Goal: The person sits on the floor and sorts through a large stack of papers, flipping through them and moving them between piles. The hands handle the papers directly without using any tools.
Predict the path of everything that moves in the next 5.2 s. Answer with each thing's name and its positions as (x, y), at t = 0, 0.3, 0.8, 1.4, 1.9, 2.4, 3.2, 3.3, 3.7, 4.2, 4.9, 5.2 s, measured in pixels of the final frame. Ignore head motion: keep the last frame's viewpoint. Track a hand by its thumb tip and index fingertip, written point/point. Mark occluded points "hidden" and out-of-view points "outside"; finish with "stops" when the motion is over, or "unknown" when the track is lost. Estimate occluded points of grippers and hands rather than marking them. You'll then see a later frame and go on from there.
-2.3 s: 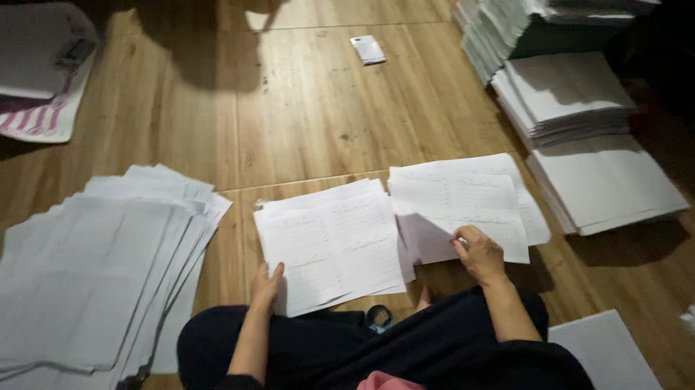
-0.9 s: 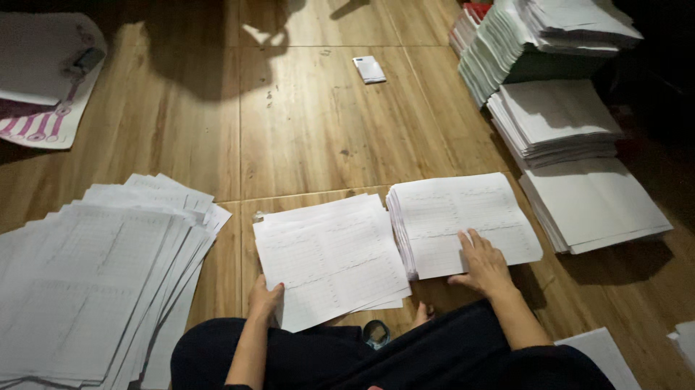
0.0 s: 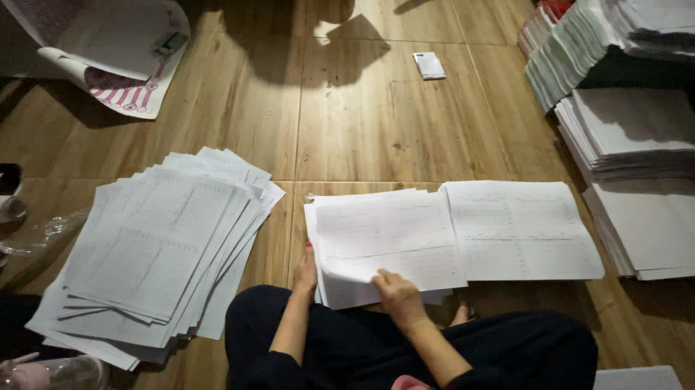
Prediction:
white printed sheet: (388, 241) (377, 254) (344, 215) (127, 260) (138, 245) stops
white printed sheet: (521, 231) (521, 231) (521, 231) (521, 231) (591, 213) (426, 222) (385, 249) (390, 247) (388, 244) (372, 246) hidden hidden
white printed sheet: hidden hidden hidden hidden hidden (522, 229) (522, 229) (522, 229) (522, 232) (515, 232) (375, 250) (370, 255)
left hand: (310, 251)/(315, 261) (329, 259)/(324, 263) (297, 244)/(295, 236) (137, 305)/(102, 317) (350, 262)/(343, 250) (333, 250)/(348, 256) (335, 275)/(328, 263) (334, 276)/(330, 263) (329, 272)/(326, 259) (335, 269)/(334, 256) (333, 256)/(322, 256) (326, 273)/(310, 258)
right hand: (385, 295)/(380, 290) (378, 308)/(376, 304) (398, 286)/(392, 273) (462, 260)/(479, 225) (498, 282)/(496, 275) (397, 294)/(394, 291) (473, 283)/(483, 272) (486, 299)/(497, 259) (505, 295)/(500, 277) (510, 293)/(503, 276) (356, 305)/(356, 296) (469, 295)/(482, 252)

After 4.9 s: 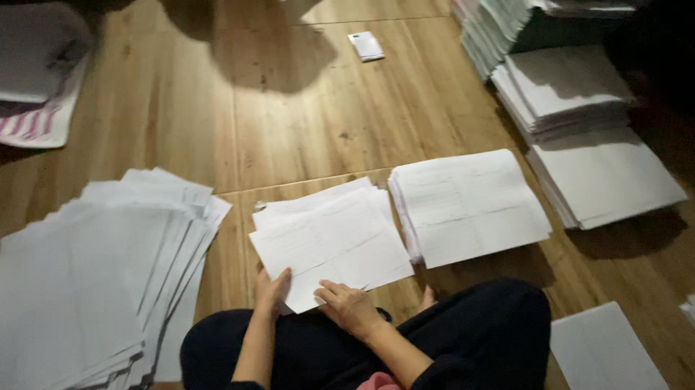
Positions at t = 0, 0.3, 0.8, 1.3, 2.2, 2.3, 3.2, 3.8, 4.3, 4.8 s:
white printed sheet: (470, 206) (470, 206) (462, 208) (327, 256) (335, 251) (334, 249) hidden hidden hidden hidden
white printed sheet: hidden hidden hidden (465, 203) (466, 208) (470, 206) (328, 249) (335, 247) hidden hidden
white printed sheet: hidden hidden hidden hidden hidden hidden (468, 200) (472, 203) (356, 228) (332, 242)
left hand: (293, 260)/(284, 261) (291, 277)/(273, 265) (285, 270)/(277, 263) (273, 265)/(277, 271) (294, 273)/(286, 266) (292, 270)/(285, 263) (290, 277)/(284, 264) (288, 271)/(284, 264) (266, 261)/(279, 270) (287, 278)/(272, 258)
right hand: (324, 307)/(322, 298) (433, 274)/(439, 230) (461, 253)/(451, 248) (326, 308)/(318, 294) (467, 267)/(465, 251) (469, 262)/(464, 256) (396, 271)/(391, 244) (474, 260)/(470, 246) (382, 268)/(365, 255) (389, 267)/(392, 235)

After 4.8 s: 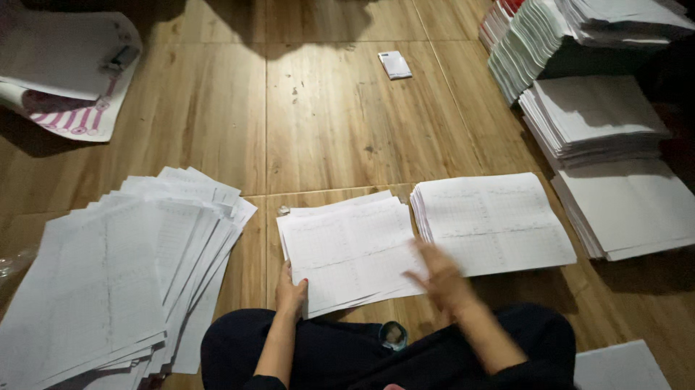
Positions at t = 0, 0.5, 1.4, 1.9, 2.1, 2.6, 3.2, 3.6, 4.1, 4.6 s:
white printed sheet: (492, 223) (496, 232) (349, 265) (353, 264) (355, 265) (345, 265) hidden hidden hidden hidden
white printed sheet: hidden hidden (490, 230) (490, 230) (492, 230) (419, 221) (351, 265) (356, 264) (354, 265) hidden
white printed sheet: hidden hidden hidden hidden hidden (497, 231) (497, 231) (497, 231) (494, 228) (380, 239)
left hand: (305, 287)/(292, 266) (305, 289)/(291, 264) (281, 268)/(300, 279) (314, 283)/(305, 272) (313, 285)/(306, 275) (304, 288)/(303, 276) (293, 276)/(297, 286) (311, 282)/(310, 283) (315, 288)/(309, 283) (310, 279)/(311, 280)
right hand: (408, 284)/(413, 253) (493, 291)/(494, 267) (361, 319)/(349, 309) (494, 294)/(498, 260) (499, 287)/(494, 279) (416, 278)/(405, 271) (364, 315)/(352, 309) (414, 295)/(418, 261) (499, 285)/(495, 268) (386, 293)/(375, 280)

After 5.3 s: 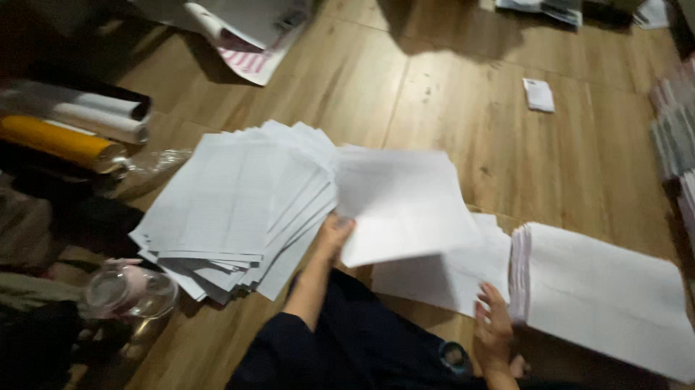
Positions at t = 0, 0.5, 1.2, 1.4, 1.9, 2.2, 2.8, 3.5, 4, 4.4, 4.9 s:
white printed sheet: (402, 206) (215, 202) (222, 204) stops
white printed sheet: (603, 295) (603, 295) (607, 292) (543, 268) (446, 275) (435, 267) (438, 269) (436, 272) hidden hidden hidden
white printed sheet: hidden hidden hidden (622, 301) (622, 301) (622, 301) (622, 301) (603, 295) (449, 269) (427, 255) (439, 273)
left hand: (354, 227)/(354, 223) (211, 241)/(190, 245) (422, 292)/(431, 295) (398, 255)/(430, 286) (424, 276)/(406, 278) (395, 269)/(387, 260) (391, 272)/(382, 261) (391, 276)/(392, 262) (374, 252)/(380, 261) (382, 269)/(369, 255) (386, 268)/(377, 259)
right hand: (478, 312)/(483, 293) (538, 314)/(567, 281) (598, 344)/(586, 326) (525, 330)/(513, 302) (443, 323)/(433, 313) (463, 372)/(451, 369) (549, 339)/(574, 328) (567, 339)/(558, 325) (422, 310)/(413, 296) (542, 336)/(570, 301) (574, 339)/(571, 324)

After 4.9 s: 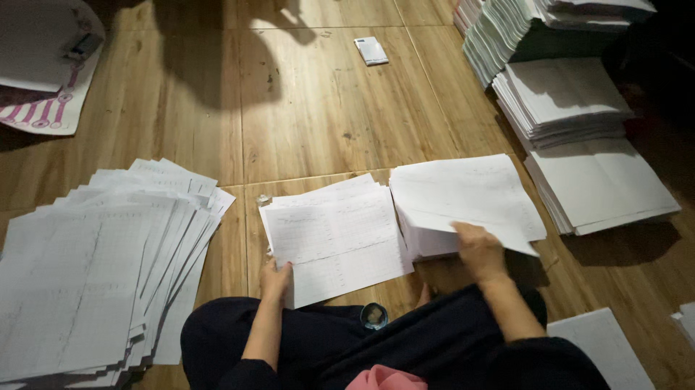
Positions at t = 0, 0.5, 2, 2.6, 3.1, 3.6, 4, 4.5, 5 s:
white printed sheet: (462, 206) (335, 248) (335, 247) (336, 243) hidden hidden hidden hidden hidden
white printed sheet: hidden (465, 205) (465, 205) (451, 209) (332, 247) (336, 242) (336, 246) hidden hidden
white printed sheet: hidden hidden hidden hidden (469, 206) (469, 206) (445, 213) (337, 249) (337, 242)
right hand: (460, 250)/(453, 239) (338, 295)/(334, 277) (384, 265)/(381, 251) (455, 254)/(445, 241) (333, 300)/(326, 286) (465, 271)/(468, 243) (439, 246)/(437, 250) (341, 295)/(343, 277) (477, 260)/(476, 245)

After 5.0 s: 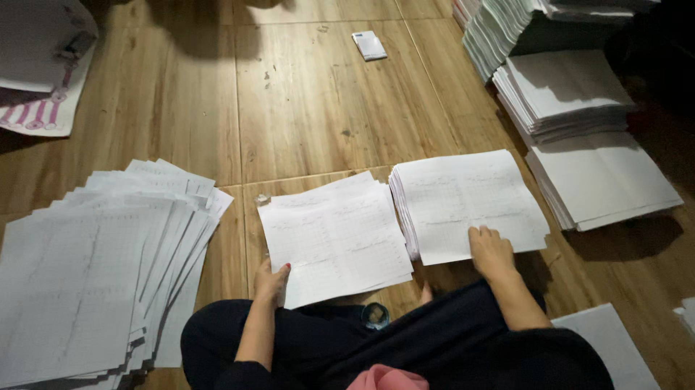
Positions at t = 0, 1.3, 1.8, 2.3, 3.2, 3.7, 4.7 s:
white printed sheet: (469, 206) (326, 246) (330, 249) hidden hidden hidden hidden
white printed sheet: hidden (466, 207) (420, 207) (333, 252) (333, 249) hidden hidden
white printed sheet: hidden hidden (464, 203) (464, 203) (464, 207) (331, 232) (321, 250)
left hand: (292, 268)/(283, 263) (279, 269)/(269, 264) (264, 256)/(272, 261) (287, 261)/(277, 262) (285, 265)/(277, 258) (261, 258)/(272, 266) (294, 264)/(289, 253)
right hand: (476, 259)/(475, 244) (471, 270)/(473, 234) (416, 253)/(402, 237) (344, 293)/(341, 277) (473, 260)/(467, 252) (344, 281)/(330, 273) (482, 255)/(476, 252)

